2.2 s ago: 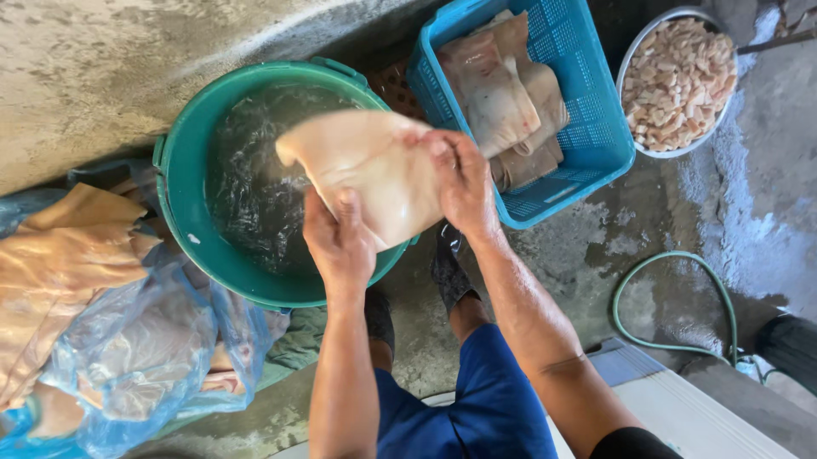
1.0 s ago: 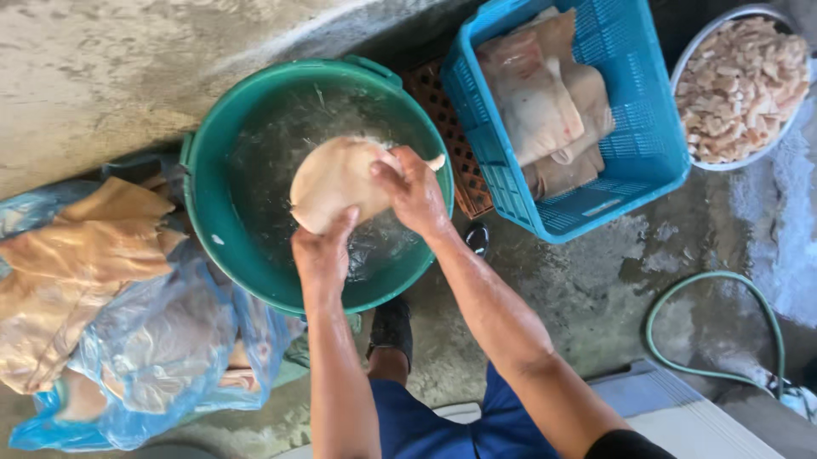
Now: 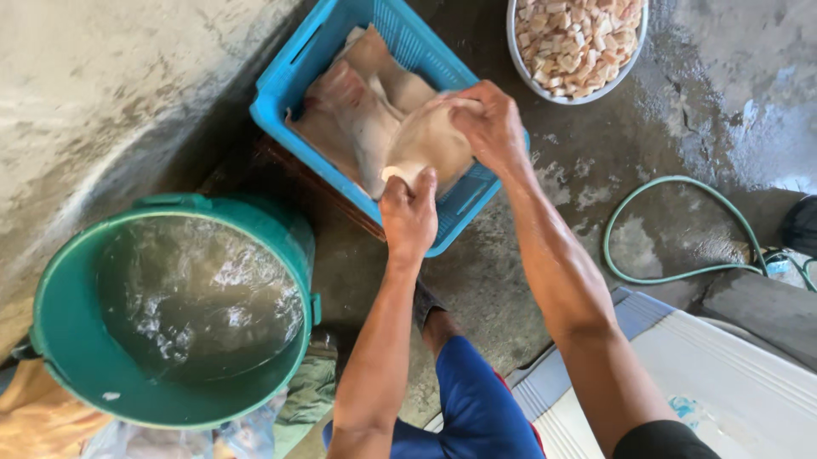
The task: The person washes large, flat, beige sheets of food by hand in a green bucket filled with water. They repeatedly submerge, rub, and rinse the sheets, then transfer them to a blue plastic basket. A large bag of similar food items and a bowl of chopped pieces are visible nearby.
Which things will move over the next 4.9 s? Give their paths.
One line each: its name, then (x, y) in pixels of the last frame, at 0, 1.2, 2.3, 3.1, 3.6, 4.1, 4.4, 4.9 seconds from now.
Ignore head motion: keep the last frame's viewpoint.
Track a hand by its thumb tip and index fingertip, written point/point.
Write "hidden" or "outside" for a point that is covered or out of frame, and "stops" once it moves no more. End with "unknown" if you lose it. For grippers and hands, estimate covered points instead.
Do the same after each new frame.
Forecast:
beige skin sheet: (428, 143) (448, 155) stops
large beige skin sheet: hidden hidden hidden (241, 282) (243, 287) (231, 300) (247, 285) (233, 302)
left hand: (431, 168)/(420, 187) (346, 199)/(336, 175) (263, 281)/(255, 276) (204, 312)/(229, 268) (217, 301)/(213, 292) (213, 312)/(234, 283) (214, 299)/(234, 270) (206, 303)/(201, 306)
right hand: (454, 109)/(458, 101) (344, 179)/(340, 171) (281, 267)/(270, 244) (236, 296)/(232, 277) (224, 266)/(222, 237) (228, 286)/(220, 285) (248, 265)/(241, 251) (214, 291)/(222, 295)

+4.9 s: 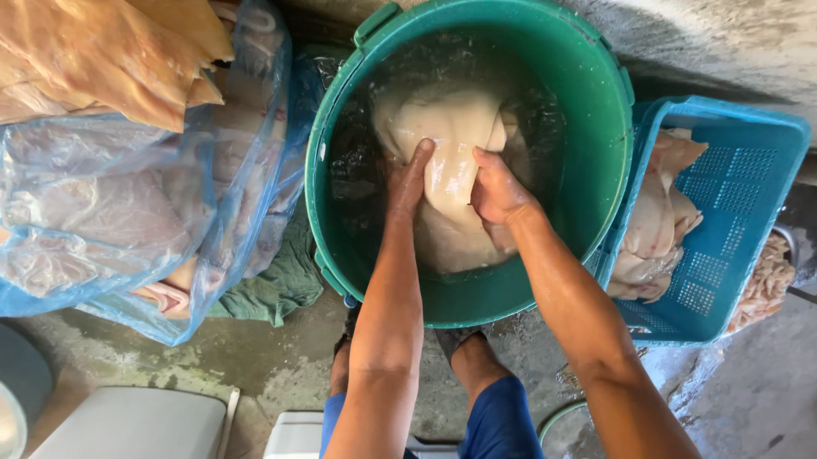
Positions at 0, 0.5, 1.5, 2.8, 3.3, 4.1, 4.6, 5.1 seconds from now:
large beige skin sheet: (449, 168) (474, 170) (440, 178) (478, 221) (477, 230) (465, 212) (501, 307) (457, 163)
pinkish beige skin sheet: hidden hidden hidden hidden hidden hidden (421, 163) (388, 135)
left hand: (436, 140)/(389, 124) (457, 195)/(449, 189) (457, 252)/(463, 240) (425, 181)/(437, 179) (445, 180)/(450, 187) (463, 186)/(436, 170) (374, 123)/(358, 116) (436, 161)/(418, 151)
right hand: (477, 150)/(446, 151) (566, 148)/(515, 121) (429, 75)/(462, 51) (478, 196)/(463, 167) (477, 216)/(459, 175) (489, 207)/(482, 190) (550, 358)/(528, 338) (471, 110)/(504, 74)

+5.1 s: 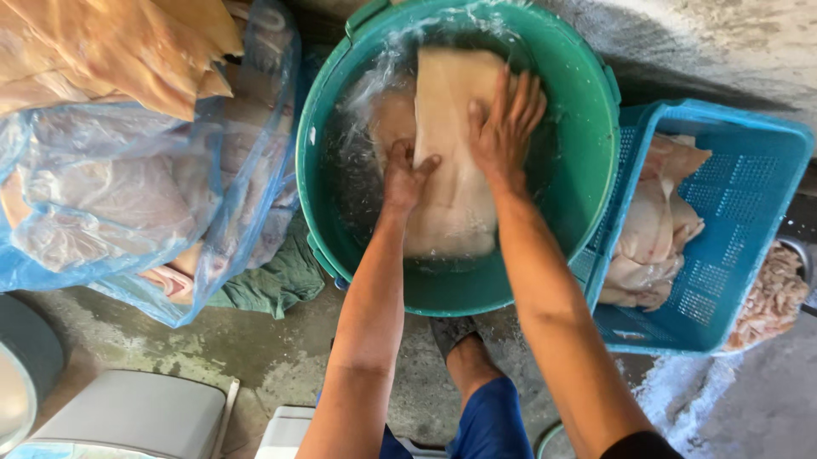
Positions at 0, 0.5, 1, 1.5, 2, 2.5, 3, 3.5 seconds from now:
large beige skin sheet: (453, 150) (483, 135) (449, 130) (520, 190) (538, 153) (531, 157) stops
pinkish beige skin sheet: (392, 121) (392, 121) (392, 121) (433, 125) (441, 134) (462, 130) (465, 125) (440, 136)
left hand: (437, 155)/(421, 145) (435, 173)/(430, 160) (412, 156)/(412, 155) (440, 142)/(418, 131) (415, 145)/(414, 146) (456, 193)/(447, 189) (459, 184)/(454, 176) (440, 176)/(403, 118)
right hand: (471, 105)/(504, 70) (421, 159)/(439, 120) (462, 146)/(453, 148) (576, 201)/(584, 169) (463, 121)/(477, 106) (502, 144)/(513, 140) (480, 151)/(485, 148) (465, 168)/(463, 169)

